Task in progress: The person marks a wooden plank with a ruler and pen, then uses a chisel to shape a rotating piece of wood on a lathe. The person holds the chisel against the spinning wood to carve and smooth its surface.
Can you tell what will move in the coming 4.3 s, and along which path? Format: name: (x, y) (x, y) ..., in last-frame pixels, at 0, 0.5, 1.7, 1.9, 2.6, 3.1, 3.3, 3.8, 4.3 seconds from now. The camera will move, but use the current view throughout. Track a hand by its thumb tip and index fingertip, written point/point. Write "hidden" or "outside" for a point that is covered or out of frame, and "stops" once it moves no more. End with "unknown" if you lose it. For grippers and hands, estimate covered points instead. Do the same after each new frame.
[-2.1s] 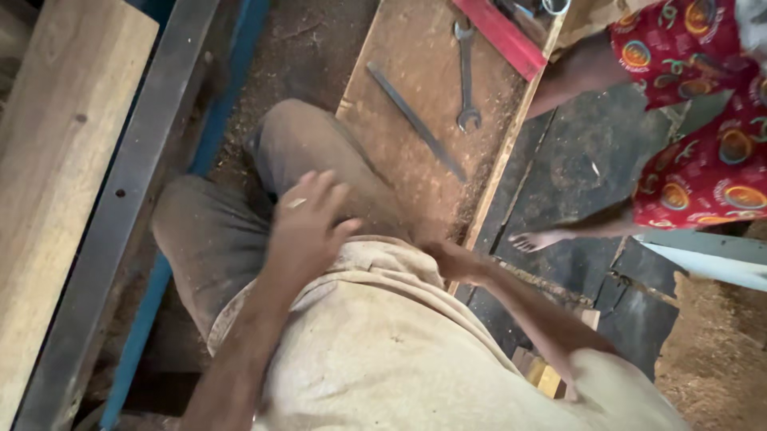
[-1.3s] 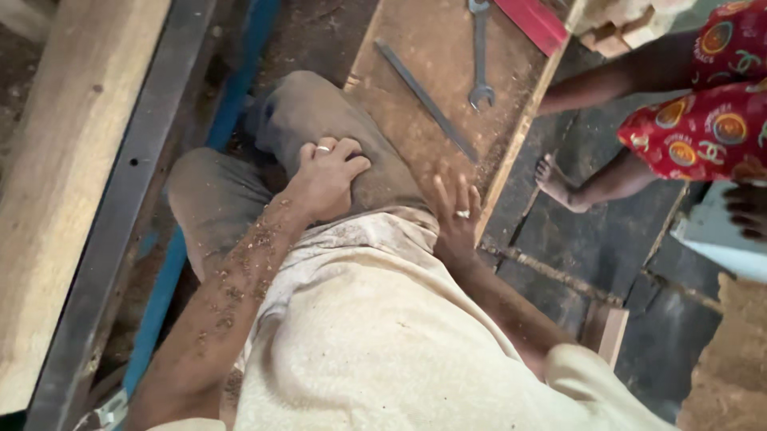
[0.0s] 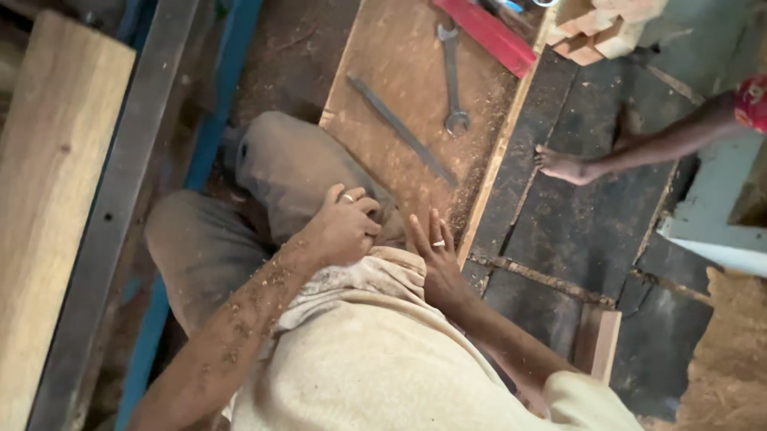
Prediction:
green and white tape measure: hidden (437, 276) (234, 313) (209, 299) (170, 159) (120, 197) (107, 225) (110, 217) (112, 216)
white pen with blue cap: (512, 6) (512, 6) (512, 6) outside (263, 30) outside outside outside outside
left hand: (369, 238)/(376, 236) (376, 224)/(377, 224) (235, 302)/(232, 301) (223, 293)/(201, 303) (178, 147)/(158, 135) (126, 187)/(115, 180) (104, 208)/(102, 217) (107, 201)/(105, 207) (111, 201)/(104, 206)
right hand: (399, 268)/(385, 248) (432, 306)/(429, 285) outside outside (289, 34)/(280, 37) outside outside outside (165, 4)/(158, 20)

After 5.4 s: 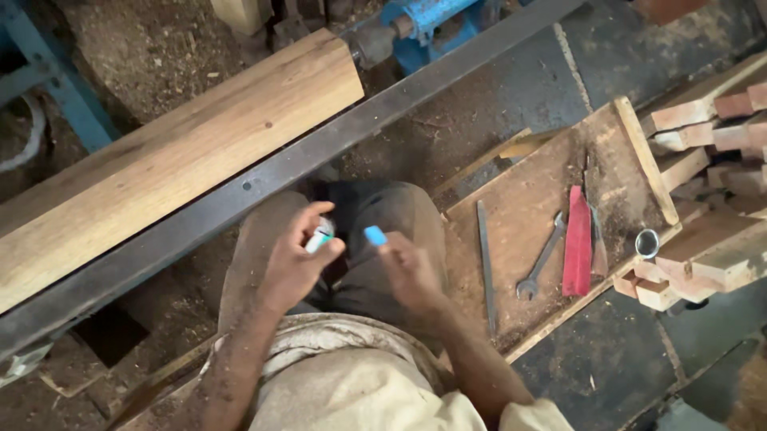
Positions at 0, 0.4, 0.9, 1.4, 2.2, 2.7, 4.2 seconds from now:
green and white tape measure: (319, 238) (288, 242) (310, 240) (330, 243) (330, 214) (179, 209) (195, 187)
white pen with blue cap: (379, 241) (324, 239) (375, 215) (377, 218) (348, 182) (375, 70) (405, 77)
left hand: (340, 244)/(328, 211) (313, 237)/(311, 230) (295, 203)/(311, 203) (321, 206)/(335, 209) (362, 216)/(314, 165) (192, 200)/(180, 200) (207, 176)/(194, 179)
right hand: (385, 247)/(383, 254) (341, 247)/(338, 236) (408, 223)/(404, 213) (403, 226)/(402, 217) (334, 212)/(333, 208) (366, 77)/(374, 71) (376, 86)/(374, 84)

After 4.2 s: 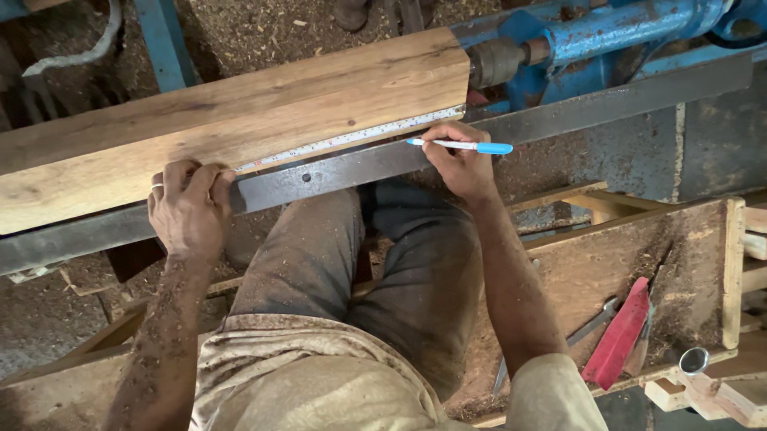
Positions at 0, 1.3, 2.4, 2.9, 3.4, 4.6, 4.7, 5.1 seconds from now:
green and white tape measure: (218, 182) (224, 173) (251, 172) (332, 226) (527, 326) (526, 353) stops
white pen with blue cap: (460, 145) (467, 142) (578, 200) (490, 279) (557, 375) outside outside (424, 307)
left hand: (233, 175)/(220, 174) (239, 167)/(225, 170) (276, 173)/(255, 149) (369, 256)/(358, 216) (425, 355)/(444, 315) outside outside (243, 252)/(239, 220)
right hand: (427, 143)/(426, 139) (436, 139)/(434, 136) (579, 173)/(559, 159) (485, 252)/(481, 224) (565, 339)/(573, 330) outside/(369, 414) (375, 425)/(382, 412) (403, 292)/(402, 278)

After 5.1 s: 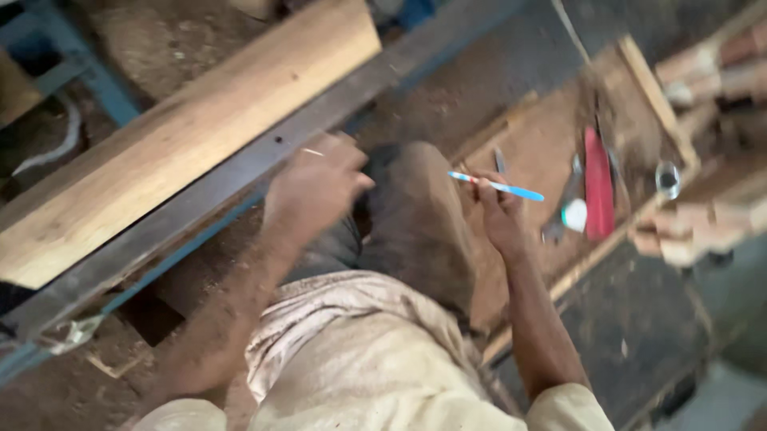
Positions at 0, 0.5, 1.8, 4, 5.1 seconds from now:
white pen with blue cap: (496, 186) (370, 16) (419, 76) (603, 114) (603, 114)
long flat steel chisel: (501, 168) (501, 168) (501, 168) (519, 112) hidden
left hand: (359, 194)/(347, 172) (202, 128)/(158, 96) (267, 168)/(233, 146) outside (533, 28)/(521, 32)
right hand: (477, 182)/(469, 177) (336, 28)/(332, 25) (388, 90)/(386, 90) (521, 152)/(512, 165) (553, 41)/(588, 3)

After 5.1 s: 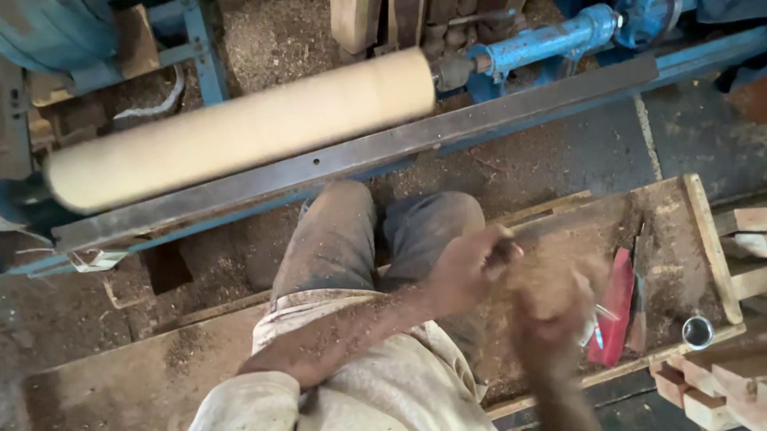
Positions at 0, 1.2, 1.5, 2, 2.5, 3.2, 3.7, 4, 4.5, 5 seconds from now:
long flat steel chisel: hidden (424, 194) (419, 197) (427, 192) (429, 187) (430, 182) (448, 172) (457, 173) (471, 161) (479, 154)
left hand: (513, 253)/(506, 246) (397, 175)/(412, 159) (399, 174)/(409, 159) (403, 172)/(414, 153) (406, 165)/(413, 148) (408, 161)/(421, 137) (418, 156)/(442, 125) (428, 150)/(453, 119) (442, 136)/(467, 106) (441, 143)/(452, 117)
right hand: (521, 281)/(563, 263) (435, 255)/(433, 231) (436, 257)/(432, 230) (441, 252)/(439, 227) (441, 246)/(438, 221) (437, 239)/(435, 216) (445, 227)/(443, 203) (447, 223)/(448, 201) (455, 210)/(457, 187) (483, 213)/(475, 195)

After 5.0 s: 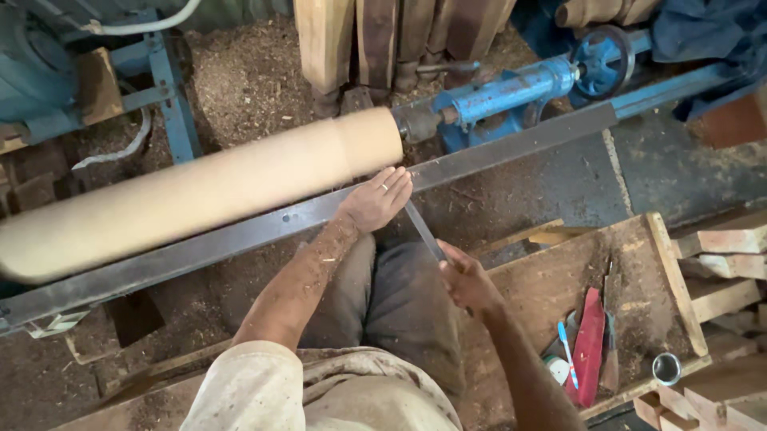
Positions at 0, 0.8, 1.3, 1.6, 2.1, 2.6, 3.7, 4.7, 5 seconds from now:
long flat steel chisel: (425, 233) (413, 238) (431, 228) (422, 233) (408, 238) (413, 236) stops
right hand: (441, 267)/(435, 247) (413, 271)/(416, 248) (447, 261)/(442, 238) (431, 268)/(430, 246) (406, 269)/(410, 247) (415, 270)/(417, 247) (422, 267)/(419, 243) stops

